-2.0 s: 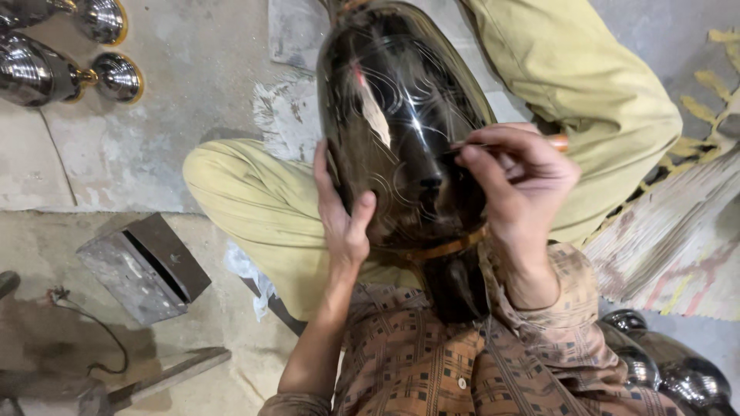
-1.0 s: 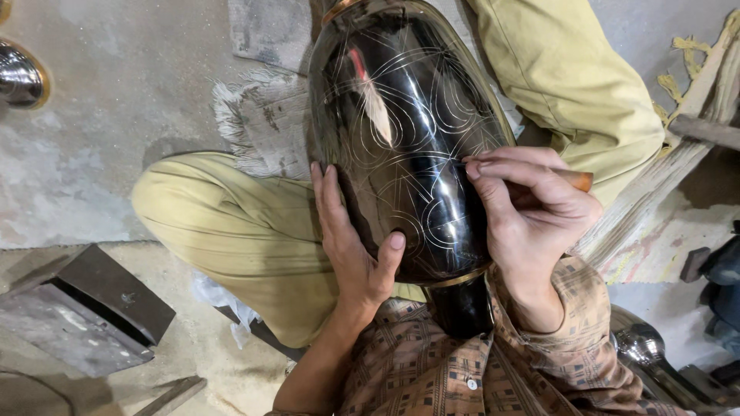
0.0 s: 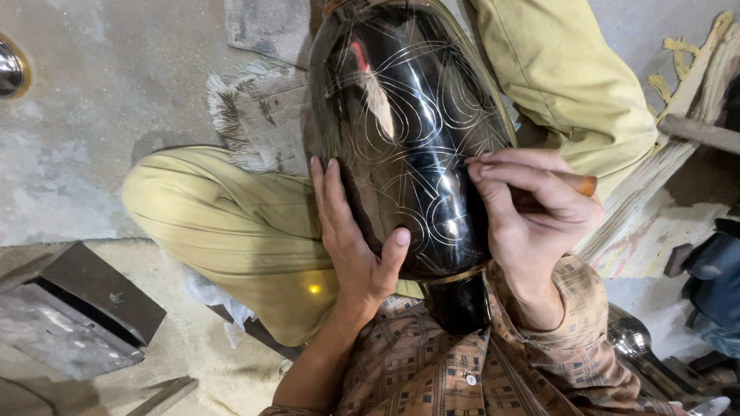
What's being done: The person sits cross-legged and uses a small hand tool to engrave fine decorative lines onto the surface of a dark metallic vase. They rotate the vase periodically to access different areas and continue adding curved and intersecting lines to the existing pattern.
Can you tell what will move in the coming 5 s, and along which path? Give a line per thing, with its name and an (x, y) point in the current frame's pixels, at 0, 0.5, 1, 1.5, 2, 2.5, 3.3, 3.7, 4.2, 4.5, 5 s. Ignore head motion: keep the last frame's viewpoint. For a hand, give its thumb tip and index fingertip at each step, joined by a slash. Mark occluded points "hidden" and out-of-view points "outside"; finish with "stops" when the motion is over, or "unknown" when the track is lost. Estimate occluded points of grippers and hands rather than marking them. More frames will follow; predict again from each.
large dark engraved metal vase: (412, 139) (412, 140) (409, 141) (408, 142) (406, 142) (406, 142) (407, 144) (404, 154) stops
orange-handled engraving tool: (541, 178) (532, 183) (526, 183) (522, 183) (516, 184) (515, 181) (519, 182) (538, 198) (525, 271) (356, 342) (294, 303)
left hand: (401, 229)/(329, 168) (402, 228)/(331, 168) (401, 228)/(331, 169) (398, 229)/(326, 170) (397, 228)/(326, 169) (395, 229)/(325, 168) (397, 230)/(323, 169) (302, 278)/(262, 274) (297, 330)/(296, 324) (308, 342)/(309, 334) (297, 328)/(293, 316)
right hand: (480, 169)/(484, 170) (473, 174)/(475, 178) (469, 179)/(471, 180) (464, 182)/(469, 186) (460, 190)/(464, 193) (458, 187)/(465, 192) (464, 191)/(471, 197) (490, 211)/(503, 218) (487, 288)/(493, 288) (369, 379)/(356, 374) (283, 316)/(299, 312)

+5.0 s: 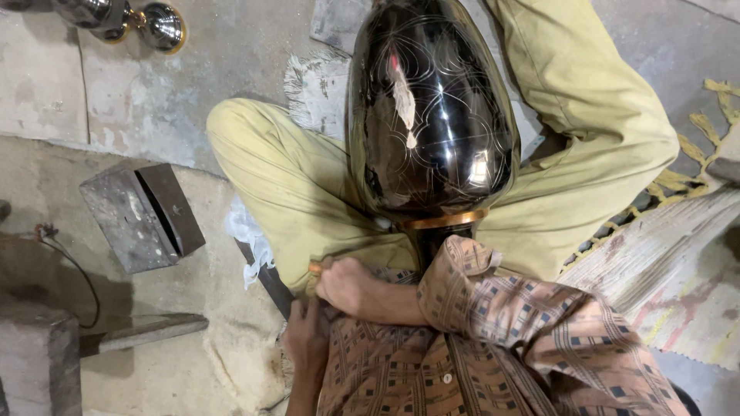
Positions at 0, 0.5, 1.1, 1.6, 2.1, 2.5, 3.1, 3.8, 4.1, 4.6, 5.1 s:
orange-handled engraving tool: (320, 272) (322, 266) (300, 326) (297, 322) (292, 343) (288, 326) (284, 332) (287, 315) (288, 318) (298, 335) (377, 298)
left hand: (317, 311)/(316, 298) (333, 299)/(314, 289) (312, 300)/(306, 289) (307, 303)/(303, 285) (295, 311)/(285, 303) (298, 296)/(280, 284) (275, 305)/(265, 289) (298, 301)/(291, 305) (306, 332)/(301, 317) (287, 342)/(286, 344) (294, 335)/(290, 332)
right hand: (309, 280)/(323, 284) (339, 282)/(352, 281) (311, 325)/(328, 329) (305, 317)/(320, 321) (306, 341)/(329, 343) (306, 332)/(325, 336) (301, 326)/(318, 334) (305, 324)/(320, 332) (306, 328)/(319, 337) (305, 345)/(327, 351) (385, 334)/(364, 309)

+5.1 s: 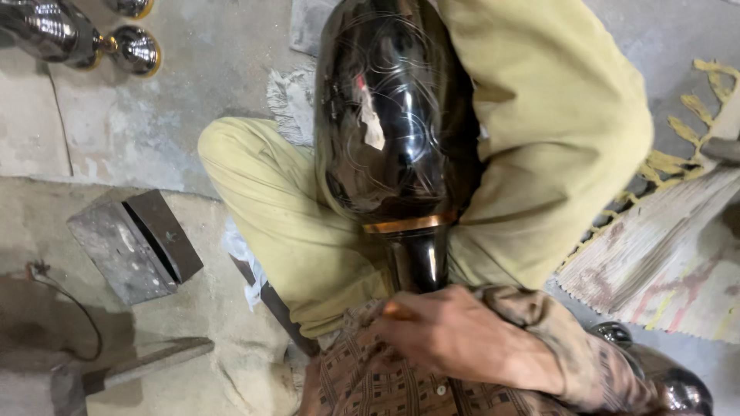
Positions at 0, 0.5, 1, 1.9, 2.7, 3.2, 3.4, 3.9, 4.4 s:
large dark engraved metal vase: (395, 113) (395, 113) (414, 110) (424, 106) stops
orange-handled engraving tool: (391, 312) (430, 284) (532, 137) (481, 58) (482, 58) (486, 55) (490, 58) (498, 63) (501, 73)
left hand: (307, 343)/(303, 340) (305, 325)/(284, 326) (355, 128)/(328, 96) (385, 126)/(341, 93) stops
right hand: (401, 347)/(379, 325) (423, 314)/(406, 291) (500, 155)/(501, 112) (452, 96)/(451, 85) (452, 93)/(457, 93) (451, 91)/(460, 91) (458, 94)/(466, 94) (470, 92)/(470, 94) (469, 101)/(475, 103)

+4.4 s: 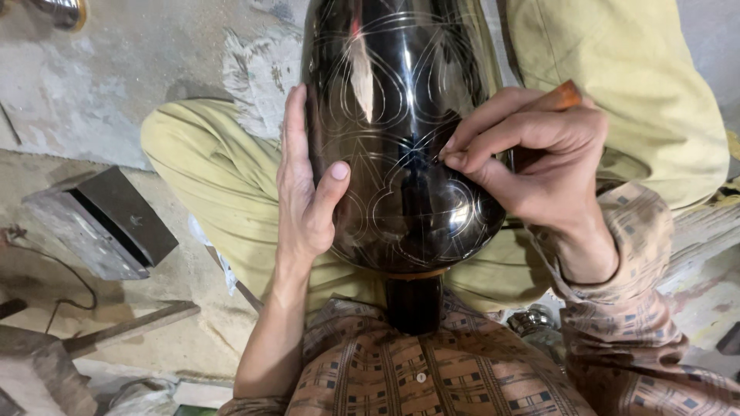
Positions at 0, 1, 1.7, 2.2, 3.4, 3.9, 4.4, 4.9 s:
large dark engraved metal vase: (405, 127) (407, 125) (409, 126) (415, 126) (409, 151) (405, 136) (401, 124) (404, 123)
orange-handled engraving tool: (515, 121) (531, 149) (538, 164) (539, 171) (578, 202) (542, 172) (537, 175) (540, 178)
left hand: (343, 168)/(295, 96) (346, 166)/(296, 93) (347, 163)/(297, 92) (349, 165)/(301, 91) (307, 184)/(282, 101) (330, 193)/(298, 113) (332, 189)/(301, 112) (334, 188)/(304, 113)
right hand: (461, 151)/(466, 163) (470, 161)/(477, 172) (479, 174)/(488, 183) (479, 179)/(486, 191) (516, 195)/(544, 151) (481, 159)/(503, 137) (483, 160)/(496, 150) (487, 162)/(495, 154)

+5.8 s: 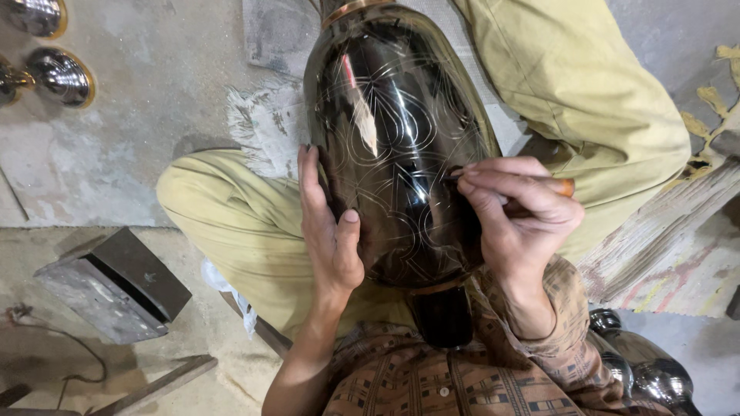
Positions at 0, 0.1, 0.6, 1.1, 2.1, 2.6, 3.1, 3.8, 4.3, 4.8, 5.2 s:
large dark engraved metal vase: (400, 147) (401, 145) (401, 147) (400, 148) (399, 149) (401, 149) (408, 152) (412, 164) stops
orange-handled engraving tool: (517, 181) (517, 181) (511, 187) (510, 186) (510, 189) (509, 192) (560, 144) (548, 168) (472, 146) (467, 142) (472, 147)
left hand: (347, 212)/(307, 151) (346, 211)/(308, 152) (346, 212)/(308, 153) (347, 213)/(306, 153) (348, 212)/(307, 152) (347, 214)/(306, 153) (340, 211)/(298, 151) (323, 189)/(293, 131) (351, 190)/(305, 127) stops
right hand: (469, 177)/(471, 173) (465, 180)/(472, 174) (460, 187)/(464, 187) (463, 185)/(466, 185) (460, 195)/(464, 198) (462, 194)/(467, 199) (542, 133)/(524, 128) (509, 173)/(507, 144) (440, 187)/(424, 162) (422, 179)/(418, 171) (428, 181)/(431, 183)

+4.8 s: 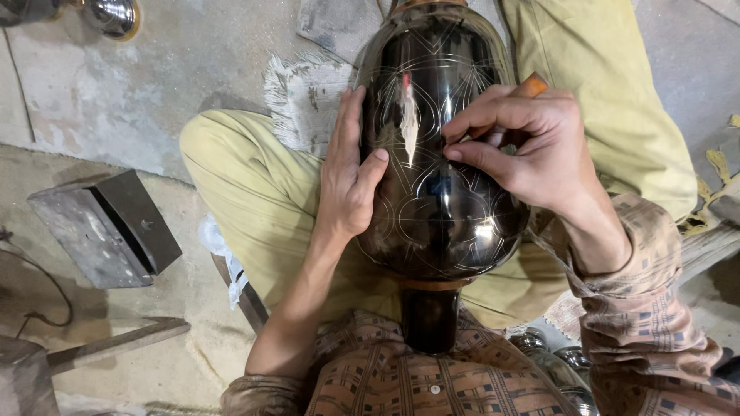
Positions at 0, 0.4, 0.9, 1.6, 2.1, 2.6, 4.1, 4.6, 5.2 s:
large dark engraved metal vase: (439, 144) (439, 145) (439, 143) (441, 143) (440, 143) (439, 141) (439, 144) (437, 139) (420, 138)
orange-handled engraving tool: (499, 113) (503, 118) (513, 125) (523, 131) (529, 140) (534, 150) (537, 179) (528, 198) (475, 205)
right hand: (452, 145)/(452, 133) (458, 146)/(462, 144) (467, 154)/(472, 153) (473, 150)/(480, 153) (480, 154)/(486, 160) (483, 162)/(492, 165) (487, 178)/(498, 184) (488, 198)/(494, 195) (433, 208)/(432, 207)

